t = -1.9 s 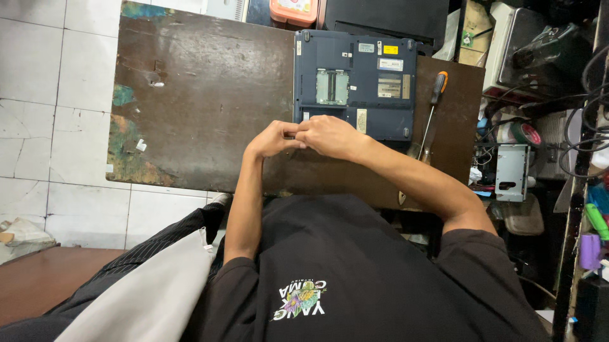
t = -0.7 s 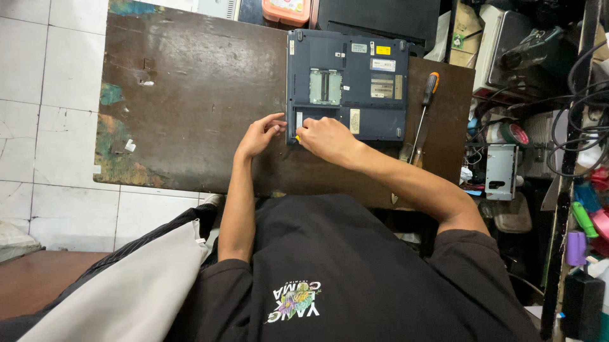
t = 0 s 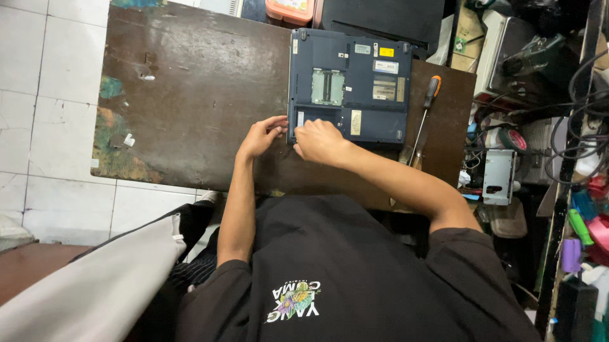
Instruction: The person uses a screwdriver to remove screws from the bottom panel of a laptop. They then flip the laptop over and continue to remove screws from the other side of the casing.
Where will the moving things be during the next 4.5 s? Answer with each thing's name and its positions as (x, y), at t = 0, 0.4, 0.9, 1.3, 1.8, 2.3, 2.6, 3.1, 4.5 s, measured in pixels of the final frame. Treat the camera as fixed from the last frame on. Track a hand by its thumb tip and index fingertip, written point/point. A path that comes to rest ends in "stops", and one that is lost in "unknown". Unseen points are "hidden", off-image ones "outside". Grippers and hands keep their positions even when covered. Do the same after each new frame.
left hand: (279, 130)/(288, 118) (281, 131)/(289, 119) (295, 140)/(301, 140) (297, 146)/(294, 141) (304, 146)/(297, 144) (300, 147)/(302, 136) (302, 146)/(295, 142) (293, 151)/(293, 147) (299, 145)/(298, 136)
right hand: (297, 146)/(307, 140) (296, 136)/(296, 133) (296, 136)/(295, 133) (296, 142)/(288, 133) (292, 149)/(302, 133) (293, 142)/(289, 135) (293, 146)/(301, 129) (293, 144)/(288, 134) (299, 148)/(297, 148)

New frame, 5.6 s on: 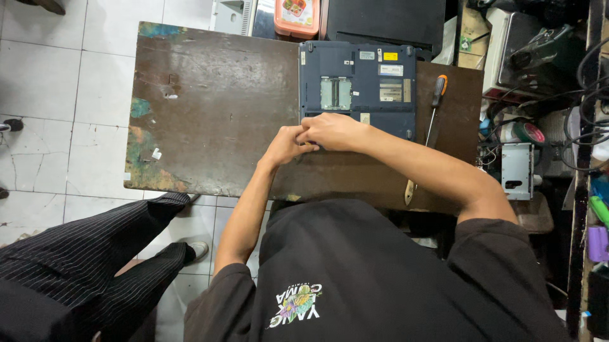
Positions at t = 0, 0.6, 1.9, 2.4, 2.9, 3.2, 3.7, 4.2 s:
left hand: (314, 150)/(308, 141) (308, 151)/(311, 137) (314, 148)/(317, 131) (313, 150)/(315, 133) (314, 145)/(310, 132) (311, 151)/(313, 131) (314, 146)/(307, 134) (313, 147)/(313, 134)
right hand: (314, 142)/(313, 140) (312, 142)/(313, 135) (314, 144)/(302, 141) (310, 141)/(310, 131) (303, 144)/(308, 124) (313, 141)/(312, 133) (303, 145)/(309, 126) (318, 142)/(312, 137)

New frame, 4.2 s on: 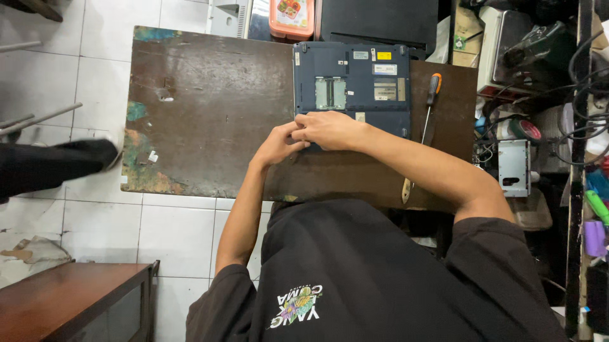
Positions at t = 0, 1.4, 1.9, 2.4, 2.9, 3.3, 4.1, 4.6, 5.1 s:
right hand: (313, 141)/(307, 136) (309, 143)/(303, 132) (303, 142)/(301, 132) (305, 145)/(307, 131) (305, 144)/(305, 131) (306, 150)/(301, 140) (299, 142)/(303, 126) (306, 142)/(305, 127) (308, 146)/(306, 134)

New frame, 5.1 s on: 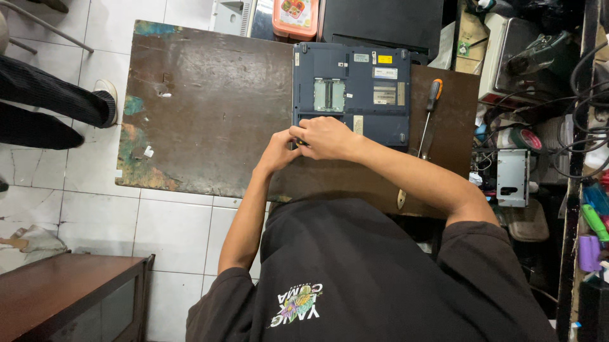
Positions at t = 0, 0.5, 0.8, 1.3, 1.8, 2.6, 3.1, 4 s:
yellow and black screwdriver: (299, 142) (297, 143) (298, 143) (299, 145) (298, 145) (366, 129) (425, 128) (431, 116)
left hand: (306, 150)/(303, 140) (310, 152)/(306, 142) (311, 152)/(307, 143) (310, 153)/(305, 146) (311, 151)/(303, 145) (369, 141)/(369, 132) (384, 129)/(388, 119) (344, 141)/(345, 124)
right hand: (303, 148)/(301, 136) (304, 149)/(297, 140) (305, 150)/(298, 139) (307, 148)/(307, 145) (307, 147)/(303, 144) (366, 142)/(367, 124) (417, 134)/(420, 121) (417, 118)/(423, 104)

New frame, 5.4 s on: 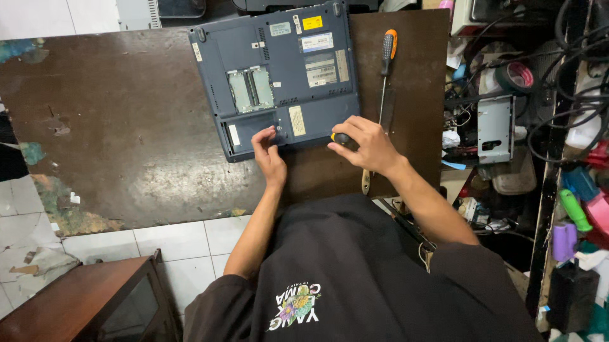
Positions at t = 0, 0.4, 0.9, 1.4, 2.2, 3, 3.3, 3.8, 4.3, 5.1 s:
yellow and black screwdriver: (344, 140) (333, 138) (322, 136) hidden hidden hidden hidden (327, 138) (330, 138) (336, 138)
left hand: (273, 145)/(269, 134) (272, 137)/(276, 123) (329, 141)/(341, 131) (331, 141)/(342, 134) (339, 142)/(339, 142) (330, 150)/(343, 132) (330, 141)/(335, 139) (341, 145)/(336, 141) (331, 146)/(341, 141) (335, 149)/(347, 119)
right hand: (330, 144)/(332, 132) (336, 142)/(341, 143) (339, 140)/(341, 137) (335, 145)/(335, 147) (336, 147)/(339, 138) (327, 146)/(328, 146) (329, 144)/(326, 141) (340, 148)/(340, 135) (333, 142)/(328, 142) (343, 145)/(341, 134)

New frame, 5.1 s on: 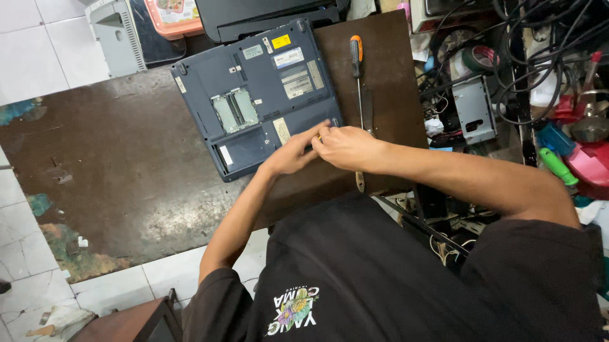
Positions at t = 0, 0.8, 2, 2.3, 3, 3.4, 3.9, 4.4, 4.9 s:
left hand: (321, 151)/(327, 121) (330, 150)/(325, 130) (332, 155)/(327, 139) (334, 154)/(327, 133) (326, 156)/(324, 143) (330, 150)/(324, 134) (328, 152)/(331, 135) (324, 150)/(325, 139) (321, 152)/(323, 134)
right hand: (327, 146)/(324, 137) (319, 153)/(323, 139) (327, 154)/(326, 131) (324, 151)/(327, 141) (326, 152)/(324, 152) (326, 148)/(330, 136) (321, 145)/(312, 121) (317, 145)/(305, 118) (313, 158)/(317, 131)

